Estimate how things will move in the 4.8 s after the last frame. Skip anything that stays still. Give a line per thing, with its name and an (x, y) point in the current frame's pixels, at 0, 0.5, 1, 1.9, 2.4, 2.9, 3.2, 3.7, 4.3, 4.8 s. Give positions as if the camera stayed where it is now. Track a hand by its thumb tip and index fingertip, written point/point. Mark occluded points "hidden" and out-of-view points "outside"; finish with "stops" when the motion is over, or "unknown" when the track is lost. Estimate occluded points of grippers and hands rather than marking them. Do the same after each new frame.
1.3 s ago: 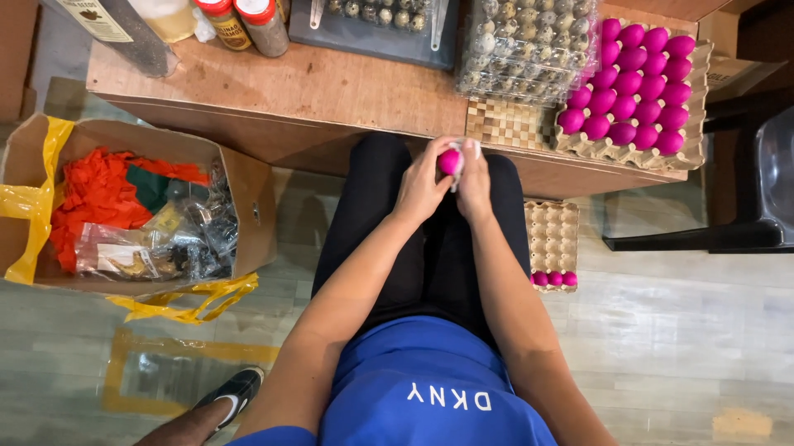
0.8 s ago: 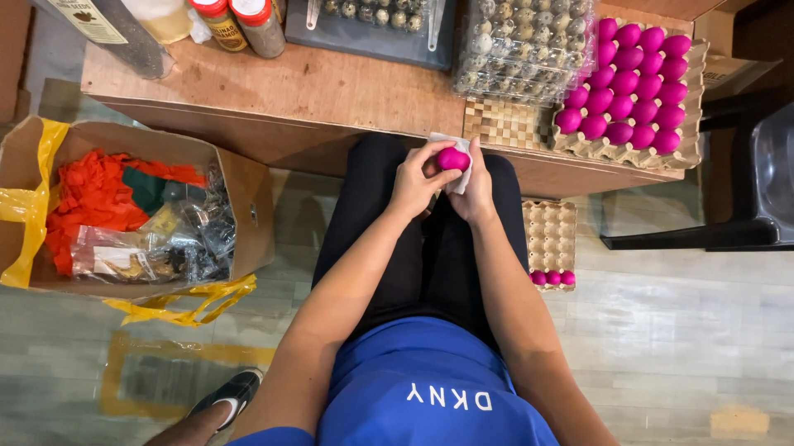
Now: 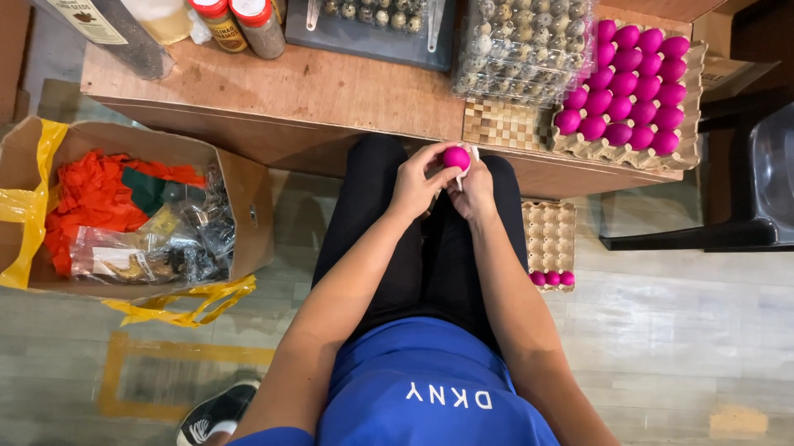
white tissue: (464, 171) (448, 166) (462, 170) (688, 144) (599, 205) (535, 249) (504, 270) hidden hidden hidden
left hand: (465, 169)/(458, 143) (441, 167)/(443, 142) (461, 176)/(464, 141) (477, 190)/(484, 165) (500, 206)/(507, 174) (499, 211)/(503, 181) (500, 214)/(504, 185) (502, 212)/(507, 186) stops
right hand: (467, 141)/(456, 156) (437, 156)/(437, 141) (465, 143)/(450, 153) (684, 136)/(695, 144) unknown

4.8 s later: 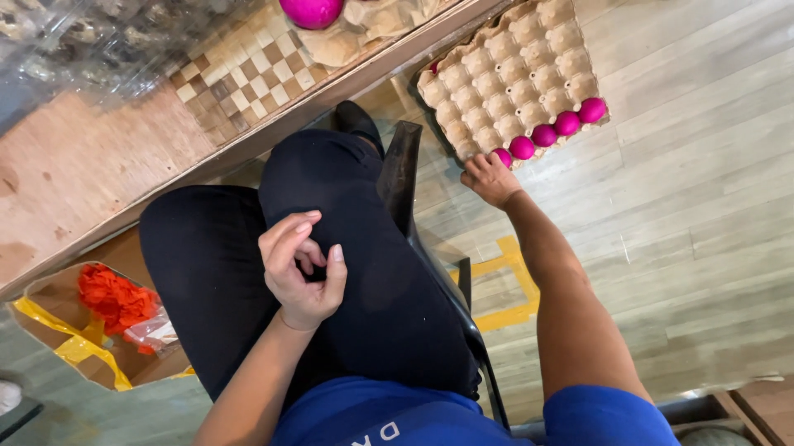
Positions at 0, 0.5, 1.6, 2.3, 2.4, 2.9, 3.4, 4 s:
magenta dyed egg: hidden (497, 133) (186, 311) (186, 305) (166, 299) (177, 290) (187, 281) (165, 299)
white tissue: hidden (510, 132) (183, 276) (168, 302) (194, 308) (193, 272) (227, 209) (210, 221)
left hand: (332, 243)/(305, 226) (337, 245)/(321, 225) (213, 263)/(224, 236) (257, 242)/(223, 226) (232, 242)/(186, 235) (229, 234)/(203, 231) (221, 273)/(162, 279) (203, 284)/(104, 286)
right hand: (468, 175)/(467, 176) (505, 119)/(501, 119) (177, 265)/(146, 258) (180, 303)/(103, 270) (166, 299)/(118, 260) (170, 302)/(93, 287) (206, 206)/(216, 205) (183, 219)/(200, 214)

